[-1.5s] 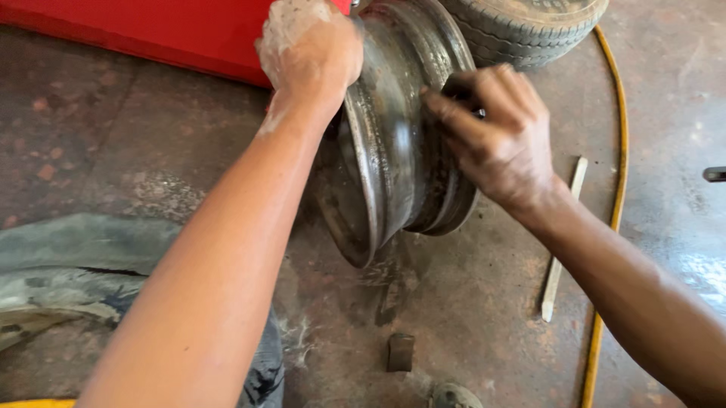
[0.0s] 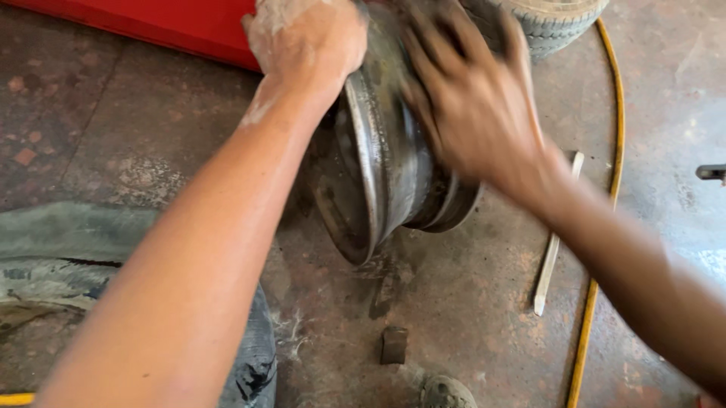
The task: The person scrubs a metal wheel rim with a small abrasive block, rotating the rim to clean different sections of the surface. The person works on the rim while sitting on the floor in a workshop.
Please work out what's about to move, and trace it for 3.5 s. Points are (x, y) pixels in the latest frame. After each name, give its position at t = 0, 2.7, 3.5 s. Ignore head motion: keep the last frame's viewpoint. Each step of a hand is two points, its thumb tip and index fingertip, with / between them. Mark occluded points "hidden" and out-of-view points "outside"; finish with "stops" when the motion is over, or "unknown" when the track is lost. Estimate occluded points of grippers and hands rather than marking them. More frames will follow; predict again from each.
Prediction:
metal wheel rim: (391, 130) (394, 148) (383, 132)
left hand: (341, 12)/(315, 2) (341, 45)/(309, 32) (334, 19)/(324, 15)
right hand: (406, 90)/(414, 41) (394, 32)/(408, 38) (377, 103)/(404, 56)

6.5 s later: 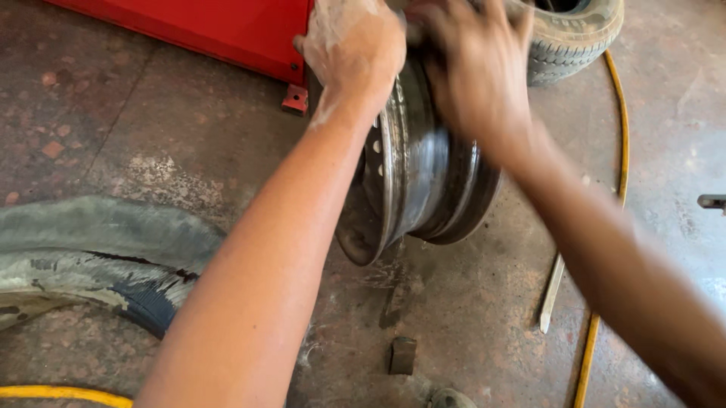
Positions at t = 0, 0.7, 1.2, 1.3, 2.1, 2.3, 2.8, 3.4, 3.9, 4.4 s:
metal wheel rim: (417, 130) (411, 131) (411, 128) (413, 131) (420, 130) (414, 129) (430, 144) (429, 170) (471, 128) (411, 154)
reddish-brown sandpaper piece: hidden (423, 83) (412, 8) (414, 16) (414, 7) (431, 73) (449, 103) (446, 122) (507, 65) (427, 94)
left hand: (366, 0)/(358, 8) (371, 14)/(360, 9) (371, 9)/(347, 2) (372, 8)/(348, 2) (375, 21)/(347, 3) (376, 9)/outside (232, 162)/(164, 135) (210, 213)/(148, 190) outside outside
right hand: (428, 77)/(439, 68) (442, 99)/(430, 63) (427, 59)/(425, 39) (432, 66)/(425, 42) (423, 41)/(420, 28) (448, 95)/(437, 73) (472, 135)/(465, 101) (479, 142)/(469, 113) (526, 87)/(509, 61) (459, 133)/(452, 89)

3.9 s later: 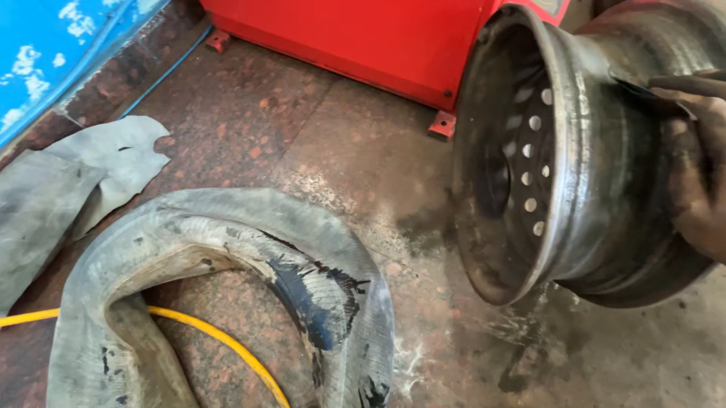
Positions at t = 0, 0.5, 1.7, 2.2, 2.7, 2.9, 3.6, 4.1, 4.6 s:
metal wheel rim: (601, 156) (530, 174) (527, 155) (525, 154) (532, 161) (524, 157) (519, 137) (537, 139) (530, 139)
reddish-brown sandpaper piece: (652, 96) (556, 120) (547, 154) (534, 186) (539, 160) (541, 147) (646, 25) (710, 153) (615, 148)
left hand: (202, 176)/(167, 158) (237, 145)/(203, 141) (510, 102)/(478, 48) (502, 95)/(479, 49) (508, 131)/(488, 82) (507, 102)/(481, 57) (563, 209)/(566, 145) (547, 203)/(568, 153) (510, 179)/(484, 124)
right hand: (674, 118)/(655, 92) (586, 159)/(583, 116) (555, 170)/(542, 127) (554, 212)/(547, 158) (550, 123)/(539, 104) (573, 189)/(547, 135) (665, 33)/(645, 44) (700, 185)/(722, 183) (598, 158)/(614, 127)

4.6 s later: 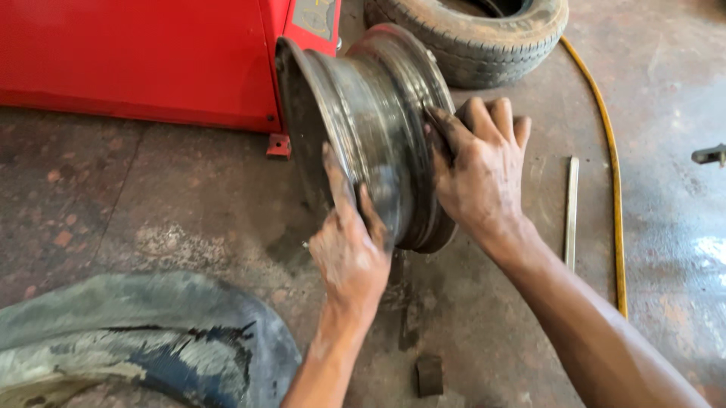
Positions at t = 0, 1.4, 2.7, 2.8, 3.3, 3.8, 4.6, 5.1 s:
metal wheel rim: (369, 142) (370, 165) (370, 159) (375, 165) (376, 157) (368, 164) (376, 167) (371, 149)
reddish-brown sandpaper piece: (440, 127) (375, 133) hidden hidden (380, 165) hidden hidden (426, 7)
left hand: (364, 187)/(319, 144) (323, 85)/(282, 54) (319, 71)/(297, 57) (321, 72)/(298, 58) (320, 74)/(283, 50) (316, 76)/(290, 59) (320, 78)/(295, 58) (417, 213)/(400, 155)
right hand: (431, 139)/(433, 108) (379, 147)/(374, 126) (381, 149)/(382, 125) (385, 122)/(384, 103) (381, 182)/(379, 149) (383, 135)/(378, 108) (377, 116)/(374, 92) outside/(420, 1)

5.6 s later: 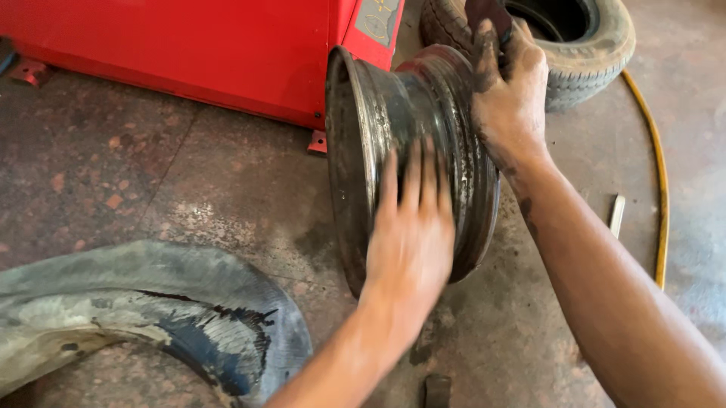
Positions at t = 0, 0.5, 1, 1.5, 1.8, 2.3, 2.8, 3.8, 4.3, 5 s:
metal wheel rim: (413, 168) (426, 170) (435, 174) (433, 170) (435, 174) (430, 159) (425, 164) (420, 184) (426, 168) (426, 168)
reddish-brown sandpaper piece: (488, 16) (477, 24) (491, 31) (479, 35) (475, 54) (434, 181) (422, 176) hidden hidden (427, 205)
left hand: (438, 216)/(435, 160) (441, 146)/(433, 102) (437, 137)/(432, 90) (439, 230)/(428, 170) (454, 218)/(446, 165) (385, 91)/(363, 51) (373, 99)/(364, 61) (369, 109)/(360, 78) (374, 97)/(365, 73) (372, 89)/(358, 68)
right hand: (488, 32)/(492, 25) (481, 36)/(478, 32) (489, 45)/(495, 44) (484, 47)/(482, 39) (480, 58)/(480, 45) (440, 202)/(431, 175) (436, 220)/(415, 169) (393, 145)/(404, 97) (397, 194)/(399, 139) (414, 188)/(425, 195)

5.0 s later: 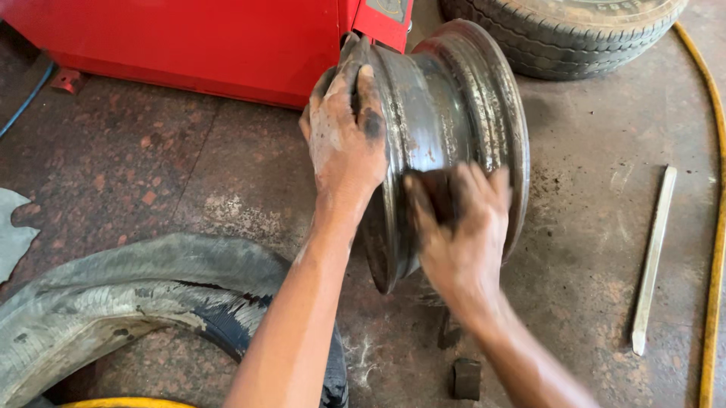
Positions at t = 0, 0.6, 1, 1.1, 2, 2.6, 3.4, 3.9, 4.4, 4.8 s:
metal wheel rim: (433, 153) (432, 152) (428, 152) (427, 151) (419, 155) (421, 155) (432, 152) (436, 193) (426, 174) (429, 173)
reddish-brown sandpaper piece: (433, 193) (402, 141) (403, 89) (410, 157) (433, 158) (436, 138) (466, 191) (429, 131) (423, 215) (406, 193)
left hand: (370, 76)/(357, 54) (373, 86)/(353, 55) (368, 68)/(353, 48) (369, 65)/(355, 46) (364, 72)/(354, 58) (363, 68)/(350, 50) (408, 219)/(373, 177) (398, 183)/(351, 136) (360, 84)/(340, 71) (356, 75)/(343, 51)
right hand: (419, 176)/(431, 182) (403, 129)/(424, 138) (402, 97)/(418, 95) (408, 126)/(425, 110) (455, 140)/(447, 120) (474, 142)/(435, 91) (457, 176)/(474, 169) (441, 130)/(441, 99) (415, 258)/(423, 194) (408, 218)/(408, 164)

